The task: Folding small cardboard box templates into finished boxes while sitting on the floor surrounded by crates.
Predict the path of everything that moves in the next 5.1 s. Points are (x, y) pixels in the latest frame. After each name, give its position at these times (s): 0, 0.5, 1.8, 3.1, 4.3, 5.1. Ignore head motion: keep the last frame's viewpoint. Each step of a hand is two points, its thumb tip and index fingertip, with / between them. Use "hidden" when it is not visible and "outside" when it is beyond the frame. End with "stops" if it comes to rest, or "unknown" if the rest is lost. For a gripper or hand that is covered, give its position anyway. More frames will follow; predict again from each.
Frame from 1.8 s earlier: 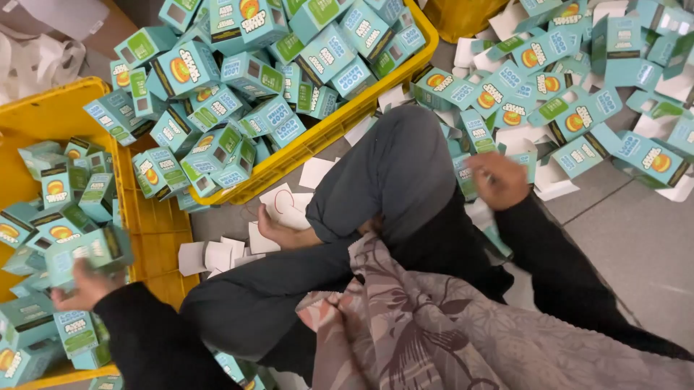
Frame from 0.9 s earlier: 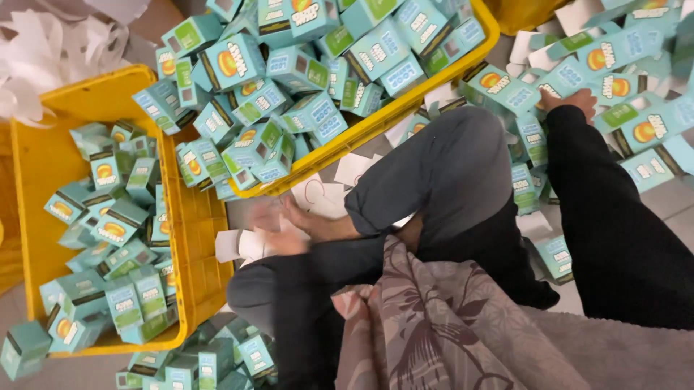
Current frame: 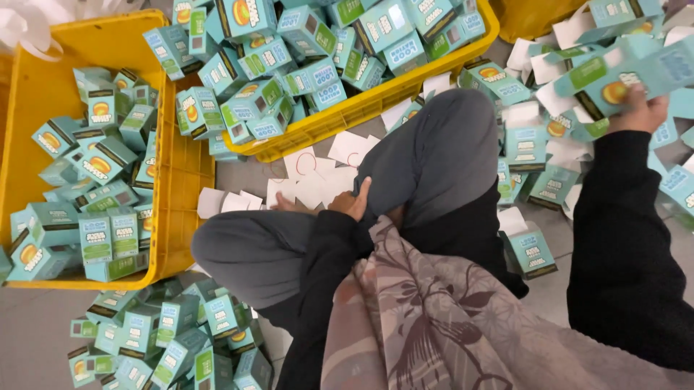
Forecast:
teal printed cardboard box template: (618, 82) (616, 71) (333, 181) (332, 212) (326, 200) (319, 194)
left hand: (368, 181)/(353, 203) (373, 183)/(358, 205) (342, 203)/(297, 208) (335, 209)/(307, 185) (359, 221)/(320, 176) (378, 222)/(317, 177)
right hand: (640, 86)/(648, 74) (644, 68)/(633, 59) (351, 166)/(349, 145) (373, 196)/(364, 152) (358, 206)/(350, 167) (340, 201)/(356, 187)

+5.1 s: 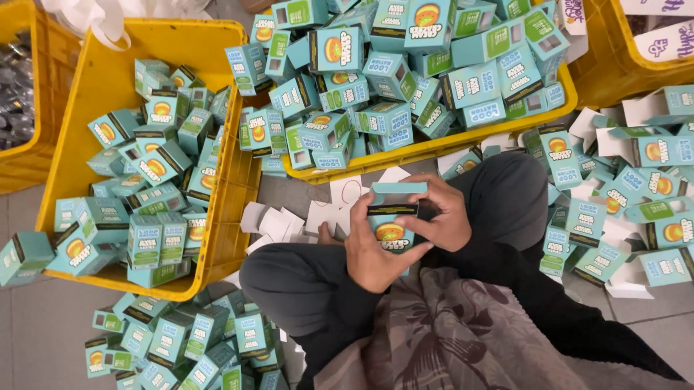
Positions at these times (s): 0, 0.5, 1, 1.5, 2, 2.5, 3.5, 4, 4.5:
teal printed cardboard box template: (394, 220) (397, 222) (395, 219) (396, 222) (396, 221) (391, 227) (397, 215) (317, 187) (316, 184)
left hand: (427, 245)/(371, 193) (420, 238)/(380, 198) (416, 232)/(367, 197) (414, 239)/(366, 193) (416, 236)/(376, 197) (422, 237)/(370, 194) (411, 232)/(385, 196) (325, 199)/(306, 180) (327, 192)/(303, 177)
right hand: (392, 220)/(409, 207) (421, 195)/(406, 186) (416, 200)/(409, 188) (421, 209)/(409, 197) (409, 221)/(408, 198) (409, 212)/(398, 196) (403, 228)/(406, 185) (387, 209)/(384, 175) (378, 229)/(372, 206)

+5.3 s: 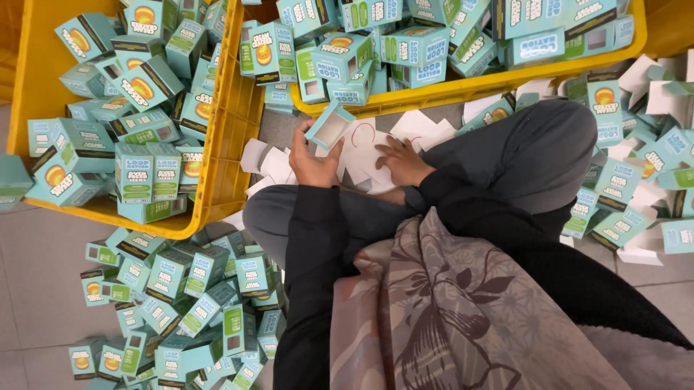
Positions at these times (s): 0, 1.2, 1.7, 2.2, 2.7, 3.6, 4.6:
teal printed cardboard box template: (330, 127) (333, 128) (338, 134) (334, 137) (331, 138) (394, 204) (388, 186)
white cardboard insert: hidden hidden (370, 167) (381, 163) (363, 128) (451, 201) (454, 187)
left hand: (343, 140)/(316, 123) (347, 144)/(320, 124) (349, 147)/(325, 127) (342, 151)/(321, 131) (345, 153)/(322, 128) (390, 220)/(366, 166) (382, 201)/(368, 207)
right hand: (395, 167)/(378, 168) (383, 169)/(379, 152) (385, 155)/(378, 149) (391, 175)/(379, 155) (377, 141)/(355, 123) (476, 200)/(415, 161) (477, 205)/(463, 166)

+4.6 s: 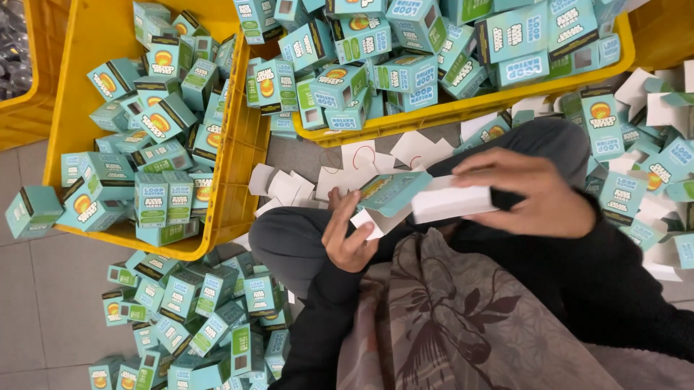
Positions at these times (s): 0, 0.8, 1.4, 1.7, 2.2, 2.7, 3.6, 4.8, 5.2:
teal printed cardboard box template: (388, 202) (381, 195) (376, 192) (381, 190) (372, 183) (385, 186) (387, 215) (386, 203) (384, 205)
white cardboard insert: (450, 202) (399, 207) hidden hidden hidden (384, 188) hidden hidden hidden
left hand: (383, 216)/(368, 221) (375, 207)/(376, 218) (379, 209)/(370, 219) (382, 206)/(372, 217) (372, 199)/(331, 212) (400, 221)/(337, 204) (377, 224)/(369, 197) (416, 214)/(340, 177) (415, 213)/(332, 175)
right hand: (473, 218)/(457, 181) (410, 196)/(397, 194) (380, 189)/(379, 202) (383, 185)/(389, 202) (377, 191)/(362, 192) (411, 198)/(419, 148) (398, 213)/(401, 203) (391, 188)/(382, 182) (388, 210)/(375, 181)

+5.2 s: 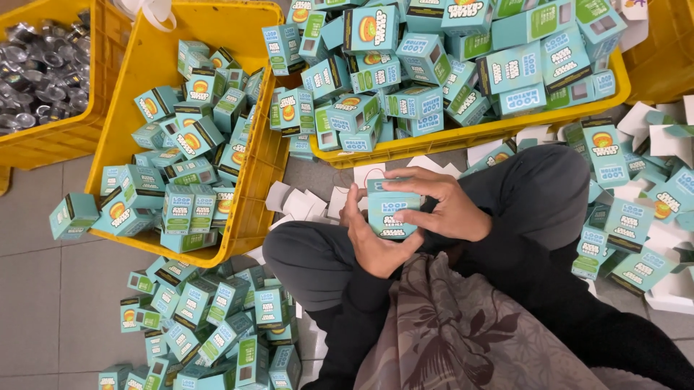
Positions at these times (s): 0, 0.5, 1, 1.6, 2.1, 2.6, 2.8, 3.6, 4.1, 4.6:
teal printed cardboard box template: (393, 210) (398, 211) (400, 212) (402, 215) (405, 217) (413, 214) (414, 217) (415, 215) (416, 222) (413, 217)
left hand: (422, 221)/(346, 182) (428, 222)/(369, 177) (432, 225)/(376, 182) (435, 229)/(380, 187) (423, 238)/(377, 189) (417, 239)/(401, 185) (417, 239)/(403, 187) (430, 225)/(394, 191) (437, 238)/(398, 221) (424, 231)/(400, 234)
right hand: (396, 215)/(384, 186) (401, 211)/(390, 184) (403, 211)/(394, 184) (403, 210)/(393, 193) (414, 211)/(400, 193) (419, 213)/(405, 183) (432, 203)/(412, 184) (418, 220)/(419, 207) (422, 230)/(418, 220) (419, 227)/(420, 215)

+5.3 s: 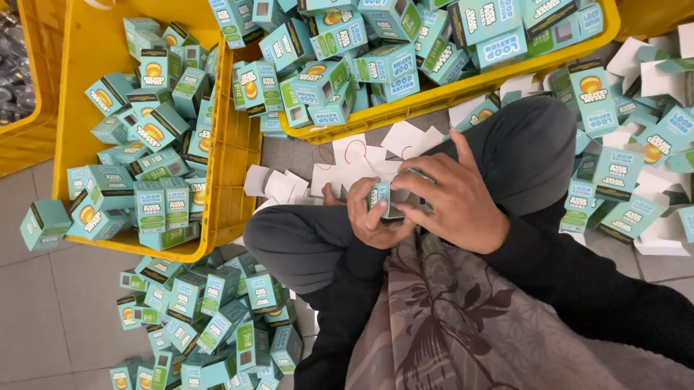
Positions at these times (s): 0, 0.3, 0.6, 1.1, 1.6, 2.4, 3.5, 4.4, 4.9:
teal printed cardboard box template: (390, 202) (394, 202) (397, 197) (397, 192) (391, 190) (406, 192) (410, 214) (399, 197) (400, 200)
left hand: (408, 203)/(385, 198) (407, 205)/(391, 200) (399, 200)/(383, 194) (418, 196)/(375, 199) (418, 198)/(386, 199) (415, 193)/(392, 203) (430, 235)/(392, 228) (430, 213)/(377, 197) (429, 214)/(367, 183)
right hand: (403, 198)/(395, 186) (406, 198)/(398, 181) (405, 199)/(396, 167) (435, 213)/(436, 198) (414, 224)/(414, 186) (419, 204)/(400, 202) (409, 224)/(419, 223) (433, 215)/(442, 191) (413, 206)/(413, 193)

